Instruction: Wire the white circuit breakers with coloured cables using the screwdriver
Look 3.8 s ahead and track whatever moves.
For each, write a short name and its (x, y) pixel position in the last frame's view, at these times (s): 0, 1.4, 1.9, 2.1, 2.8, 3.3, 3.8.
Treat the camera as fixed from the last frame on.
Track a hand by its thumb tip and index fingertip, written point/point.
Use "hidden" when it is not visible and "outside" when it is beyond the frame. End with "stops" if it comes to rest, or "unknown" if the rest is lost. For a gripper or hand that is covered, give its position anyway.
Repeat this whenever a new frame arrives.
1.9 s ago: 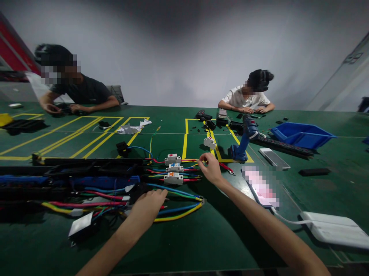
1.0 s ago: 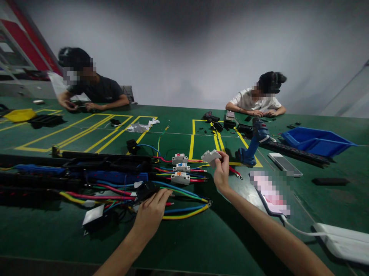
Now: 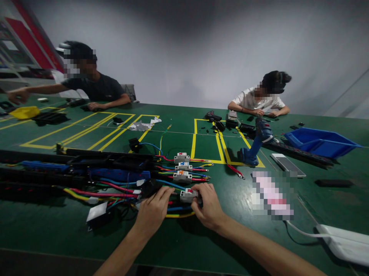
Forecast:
pair of red cables: (171, 201) hidden hidden hidden (165, 193) stops
left hand: (167, 196)/(174, 188) (167, 196)/(174, 188) (167, 196)/(174, 189) (167, 196)/(174, 188) (159, 207)/(166, 203) (161, 204)/(167, 196) (162, 202)/(168, 194)

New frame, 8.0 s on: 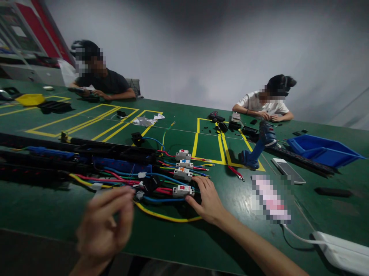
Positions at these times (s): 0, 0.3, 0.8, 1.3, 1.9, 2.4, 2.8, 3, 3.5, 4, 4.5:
bunch of yellow, blue and green cables: (175, 204) (175, 204) (189, 202) (192, 196) (190, 197) (191, 195) (196, 189) stops
left hand: (146, 206)/(149, 194) (177, 199)/(183, 182) (176, 194)/(183, 185) (178, 192)/(183, 188) (179, 192)/(183, 189) (179, 191)/(182, 187) stops
right hand: (189, 197)/(191, 179) (194, 190)/(195, 177) (204, 192)/(201, 191) (203, 199)/(203, 196) (203, 198)/(205, 196) (205, 194)/(208, 190) (258, 130)/(264, 127) (274, 133)/(293, 132) (276, 141)/(265, 138) (266, 144)/(260, 144) (261, 140)/(264, 141)

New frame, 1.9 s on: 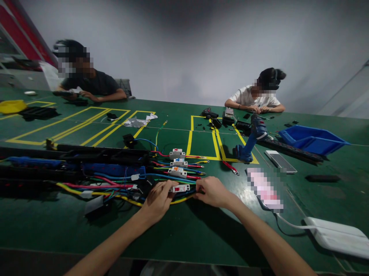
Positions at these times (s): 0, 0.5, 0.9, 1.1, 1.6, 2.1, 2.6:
bunch of yellow, blue and green cables: (184, 195) (186, 193) (191, 187) stops
right hand: (198, 195)/(200, 192) (200, 191)/(202, 187) (248, 123)/(253, 120) (264, 125)/(282, 123) (267, 133)/(256, 131) (257, 136)/(252, 137) (252, 134)/(255, 134)

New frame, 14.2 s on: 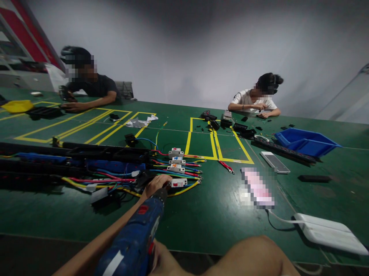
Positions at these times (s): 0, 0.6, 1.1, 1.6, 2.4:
blue cordless screwdriver: (137, 234) (137, 239) (143, 236) (145, 236) (146, 233)
right hand: outside/(99, 275) outside/(120, 249) outside/(124, 262) outside/(129, 263) outside/(128, 267)

